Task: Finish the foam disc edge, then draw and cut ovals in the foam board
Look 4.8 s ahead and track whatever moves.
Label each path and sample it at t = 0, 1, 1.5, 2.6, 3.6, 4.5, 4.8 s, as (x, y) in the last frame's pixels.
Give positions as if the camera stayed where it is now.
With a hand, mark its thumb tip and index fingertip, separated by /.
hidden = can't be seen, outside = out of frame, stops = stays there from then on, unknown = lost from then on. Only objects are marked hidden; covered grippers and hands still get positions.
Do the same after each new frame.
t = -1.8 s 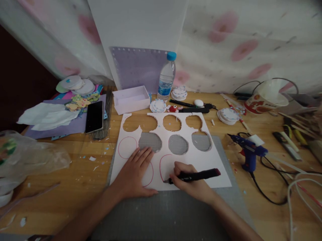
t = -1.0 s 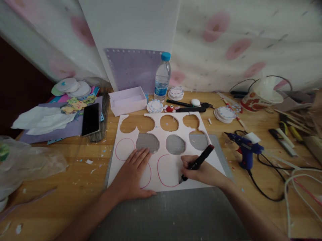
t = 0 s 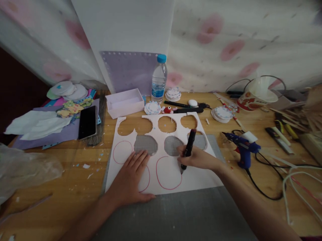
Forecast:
black marker with red tip: (188, 150) (187, 143) (184, 139) (191, 131) (173, 117) stops
black utility knife: (188, 110) (188, 110) (188, 110) (188, 110) (187, 110) (220, 185) (204, 188)
white foam board with oval cutouts: (162, 151) (162, 151) (162, 151) (162, 151) (159, 159) stops
left hand: (153, 198)/(151, 156) (153, 197)/(151, 156) (153, 197)/(152, 156) (150, 197)/(150, 157) (142, 209)/(146, 166) (155, 227)/(164, 189) (160, 227)/(167, 195)
right hand: (181, 161)/(186, 158) (180, 155)/(185, 152) (177, 150)/(183, 148) (172, 137)/(180, 139) (190, 111)/(186, 108) (223, 196)/(208, 167) (213, 199)/(198, 172)

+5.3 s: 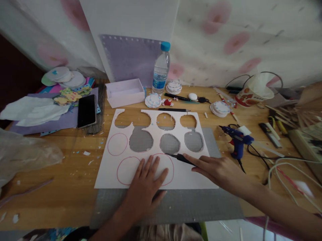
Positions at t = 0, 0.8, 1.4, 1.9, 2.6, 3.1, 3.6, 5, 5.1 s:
black utility knife: (190, 161) (189, 161) (189, 163) (204, 163) (205, 175) (206, 188) (207, 181) (206, 195) (206, 196)
left hand: (161, 189)/(169, 170) (159, 186)/(169, 171) (163, 187)/(169, 171) (161, 185)/(169, 170) (162, 187)/(169, 170) (162, 187)/(169, 169) (166, 182)/(172, 166) stops
right hand: (196, 169)/(184, 155) (196, 169)/(178, 155) (197, 172)/(183, 157) (204, 174)/(193, 155) (187, 166)/(177, 162) (188, 173)/(180, 167) (188, 170)/(182, 163) (188, 176)/(182, 168) (187, 176)/(182, 168)

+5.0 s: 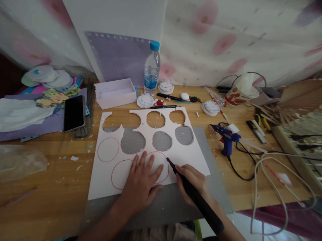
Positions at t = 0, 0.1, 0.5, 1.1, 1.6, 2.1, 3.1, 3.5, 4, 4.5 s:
black utility knife: (195, 195) (195, 197) (194, 203) (189, 214) (217, 222) (180, 210) (160, 208) (160, 212) (163, 219) (197, 219)
left hand: (159, 184)/(164, 167) (160, 184)/(164, 167) (160, 184)/(164, 167) (161, 185)/(163, 167) (161, 186)/(163, 166) (146, 188)/(142, 152) (146, 185)/(142, 152) (147, 189)/(142, 152) (147, 189)/(142, 152) (139, 187)/(140, 150)
right hand: (179, 176)/(174, 169) (179, 177)/(174, 169) (179, 181)/(174, 173) (178, 189)/(174, 182) (196, 197)/(195, 191) (166, 187)/(163, 183) (151, 186)/(146, 178) (152, 188)/(145, 181) (157, 196)/(149, 189) (177, 199)/(171, 195)

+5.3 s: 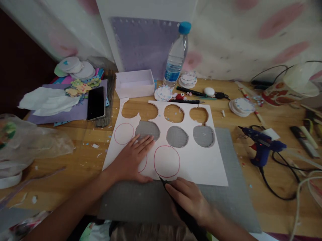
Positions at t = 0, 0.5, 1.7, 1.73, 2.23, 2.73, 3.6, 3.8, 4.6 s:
black utility knife: (184, 214) (178, 212) (191, 211) (191, 211) (200, 209) (205, 205) (268, 188) (262, 180) (204, 151)
white foam board with oval cutouts: (164, 140) (164, 140) (164, 139) (164, 139) (163, 139) (163, 139) (163, 139) (166, 144) (165, 146)
left hand: (151, 181)/(155, 142) (151, 181)/(156, 143) (150, 180)/(156, 141) (150, 180)/(156, 142) (149, 180)/(156, 142) (150, 180)/(155, 142) (150, 180)/(154, 143) (149, 185)/(156, 147) (190, 197)/(185, 184)
right hand: (174, 193)/(165, 188) (168, 192)/(165, 194) (172, 191)/(174, 196) (172, 190)/(174, 196) (176, 188)/(177, 192) (178, 188)/(181, 193) (225, 175)/(222, 171) (226, 166)/(225, 156) (185, 151)/(180, 143)

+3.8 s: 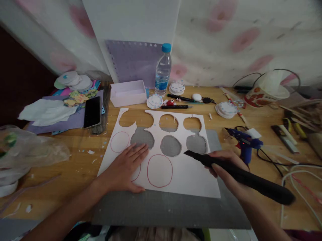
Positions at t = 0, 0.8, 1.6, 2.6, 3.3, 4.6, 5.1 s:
black utility knife: (238, 174) (189, 151) (191, 158) (191, 150) (191, 155) (202, 168) (223, 166)
left hand: (142, 188)/(149, 151) (182, 199)/(177, 185) (185, 196)/(182, 192) (184, 199)/(185, 190) (160, 172)/(156, 146) (160, 173)/(156, 146) (160, 172)/(153, 147)
right hand: (210, 164)/(208, 155) (172, 152)/(169, 146) (174, 164)/(166, 157) (174, 156)/(167, 153) (172, 158)/(168, 155) (182, 163)/(176, 160) (201, 156)/(197, 147)

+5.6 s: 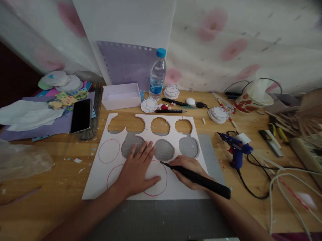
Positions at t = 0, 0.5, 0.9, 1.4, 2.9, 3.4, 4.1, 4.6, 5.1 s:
black utility knife: (196, 178) (195, 177) (200, 190) (199, 193) (197, 221) (191, 232) (238, 238) (209, 198) (201, 188)
right hand: (175, 172)/(169, 167) (175, 170)/(166, 167) (178, 176)/(170, 171) (177, 177)/(173, 172) (177, 188)/(174, 186) (175, 198)/(173, 193) (209, 211)/(209, 199) (183, 195)/(185, 192) (176, 191)/(181, 190)

